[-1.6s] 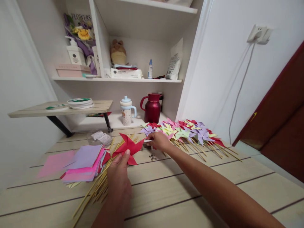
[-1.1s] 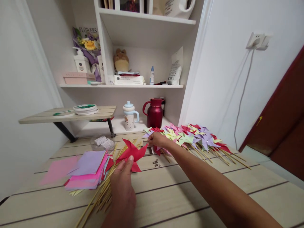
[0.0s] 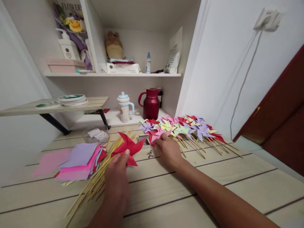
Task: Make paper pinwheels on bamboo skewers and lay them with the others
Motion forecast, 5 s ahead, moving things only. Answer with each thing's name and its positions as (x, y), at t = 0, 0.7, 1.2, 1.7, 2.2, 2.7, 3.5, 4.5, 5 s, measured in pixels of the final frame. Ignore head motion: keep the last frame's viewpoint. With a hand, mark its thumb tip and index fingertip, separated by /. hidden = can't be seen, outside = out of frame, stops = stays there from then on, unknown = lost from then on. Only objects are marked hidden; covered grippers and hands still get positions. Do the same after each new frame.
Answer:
red paper pinwheel: (128, 148) (129, 148) (130, 149) (132, 150) (135, 150) stops
metal thumbtack: hidden hidden hidden hidden (156, 172) (154, 172) (153, 172) (155, 170) (162, 175)
left hand: (132, 151)/(130, 153) (133, 152)/(131, 153) (134, 153)/(132, 154) (136, 153)/(134, 155) (139, 153)/(136, 156) stops
right hand: (157, 145)/(154, 145) (158, 147)/(155, 146) (157, 155)/(154, 153) (158, 164)/(155, 167) (159, 175)/(158, 173) (159, 171)/(158, 170) (154, 175)/(153, 172) (157, 171)/(156, 172) (165, 176)/(165, 176)

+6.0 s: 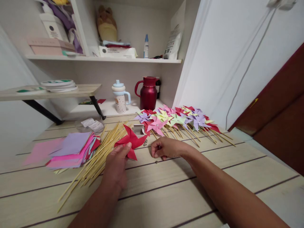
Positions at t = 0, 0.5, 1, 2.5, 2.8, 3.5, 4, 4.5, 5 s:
red paper pinwheel: (131, 141) (135, 142) (135, 141) (143, 141) (143, 139) (140, 139) (134, 139) stops
left hand: (134, 144)/(133, 145) (137, 144)/(135, 144) (136, 144)/(136, 145) (144, 146)/(141, 141) (142, 145)/(141, 144) (139, 144)/(141, 142) (134, 142)/(133, 144) (135, 142)/(132, 151) (134, 142)/(130, 152)
right hand: (156, 157)/(155, 158) (153, 149)/(155, 151) (141, 147)/(141, 129) (144, 144)/(147, 145) (144, 144)/(146, 145) (143, 143)/(146, 142) (159, 155)/(157, 156) (159, 163)/(156, 162) (158, 165)/(155, 165)

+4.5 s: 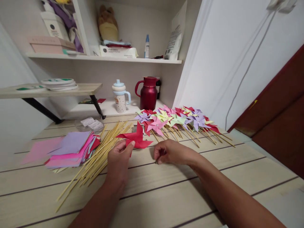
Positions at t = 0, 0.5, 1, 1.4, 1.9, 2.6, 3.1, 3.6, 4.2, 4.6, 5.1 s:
metal thumbtack: (156, 163) (155, 165) (156, 164) (155, 163) (154, 164) (152, 165) (152, 164) (152, 165) (153, 164) (148, 144) (147, 146)
left hand: (135, 142)/(132, 151) (134, 142)/(130, 152) (134, 142)/(131, 151) (134, 141)/(132, 149) (135, 142)/(132, 153) (135, 142)/(134, 147) (135, 142)/(133, 148) (135, 143)/(133, 150) (133, 142)/(133, 147) (133, 142)/(134, 145) (140, 143)/(140, 145)
right hand: (159, 163)/(157, 162) (158, 165)/(156, 165) (160, 165)/(156, 164) (160, 163)/(157, 165) (159, 165)/(156, 165) (155, 166)/(153, 165) (156, 167)/(154, 165) (156, 166)/(154, 165) (155, 162)/(153, 166) (149, 145)/(151, 148) (147, 146)/(149, 148)

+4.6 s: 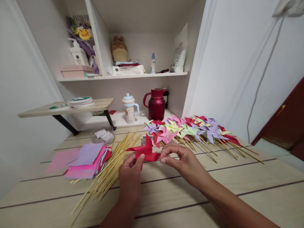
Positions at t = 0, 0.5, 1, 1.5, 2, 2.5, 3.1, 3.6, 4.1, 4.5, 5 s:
red paper pinwheel: (145, 152) (150, 153) (153, 154) (153, 154) (153, 154) (152, 154) (153, 155) (154, 156) (154, 156) (155, 157) (156, 159)
left hand: (144, 155)/(144, 158) (150, 157)/(150, 158) (153, 159)/(152, 162) (154, 160)/(152, 163) (154, 160)/(152, 164) (154, 161)/(152, 163) (154, 162)/(152, 166) (154, 162)/(153, 164) (154, 162)/(152, 165) (154, 163)/(152, 165) (153, 163)/(155, 163)
right hand: (159, 159)/(162, 162) (158, 160)/(160, 162) (156, 161)/(157, 164) (156, 161)/(157, 163) (156, 161)/(158, 164) (157, 161)/(158, 164) (158, 161)/(160, 165) (159, 162)/(160, 166) (157, 162)/(161, 164) (158, 161)/(169, 158) (157, 163)/(157, 148)

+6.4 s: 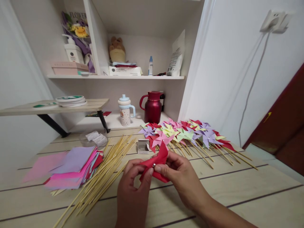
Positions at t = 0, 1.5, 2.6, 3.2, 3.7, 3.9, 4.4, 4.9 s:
red paper pinwheel: (156, 165) (166, 185) (158, 171) (169, 190) (164, 186) (168, 188) (165, 193) (161, 183)
left hand: (151, 168)/(153, 171) (148, 187)/(159, 183) (148, 173)/(153, 171) (150, 192)/(162, 186) (155, 187)/(159, 179) (152, 189)/(160, 181) (152, 189)/(158, 180) (152, 180)/(159, 174)
right hand: (155, 167)/(154, 162) (166, 174)/(166, 180) (160, 168)/(161, 162) (165, 172)/(165, 180) (165, 173)/(167, 173) (163, 174)/(168, 170) (167, 175)/(166, 181) (171, 168)/(164, 174)

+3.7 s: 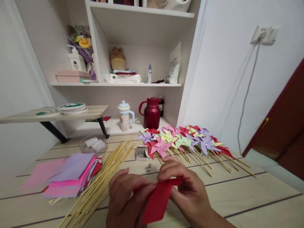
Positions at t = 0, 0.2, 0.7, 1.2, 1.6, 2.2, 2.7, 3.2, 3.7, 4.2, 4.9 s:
red paper pinwheel: (160, 196) (163, 197) (160, 203) (158, 192) (164, 169) (164, 165) (163, 168) (163, 173) stops
bamboo skewer: hidden hidden hidden hidden hidden hidden hidden hidden (113, 187) (114, 190) (120, 195)
left hand: (151, 196)/(156, 188) (148, 198)/(156, 190) (148, 198)/(154, 189) (149, 189)/(156, 183) (139, 179)/(137, 160) (87, 157)/(92, 148) (103, 179)/(105, 177) (114, 188)/(112, 187) (112, 189)/(109, 189) (113, 194)/(112, 196) (116, 193)/(122, 195)
right hand: (161, 182)/(162, 182) (159, 183)/(164, 179) (163, 183)/(161, 190) (168, 177)/(160, 183) (167, 163)/(166, 165) (167, 161)/(166, 163) (166, 164)/(165, 165) (165, 167)/(164, 170) stops

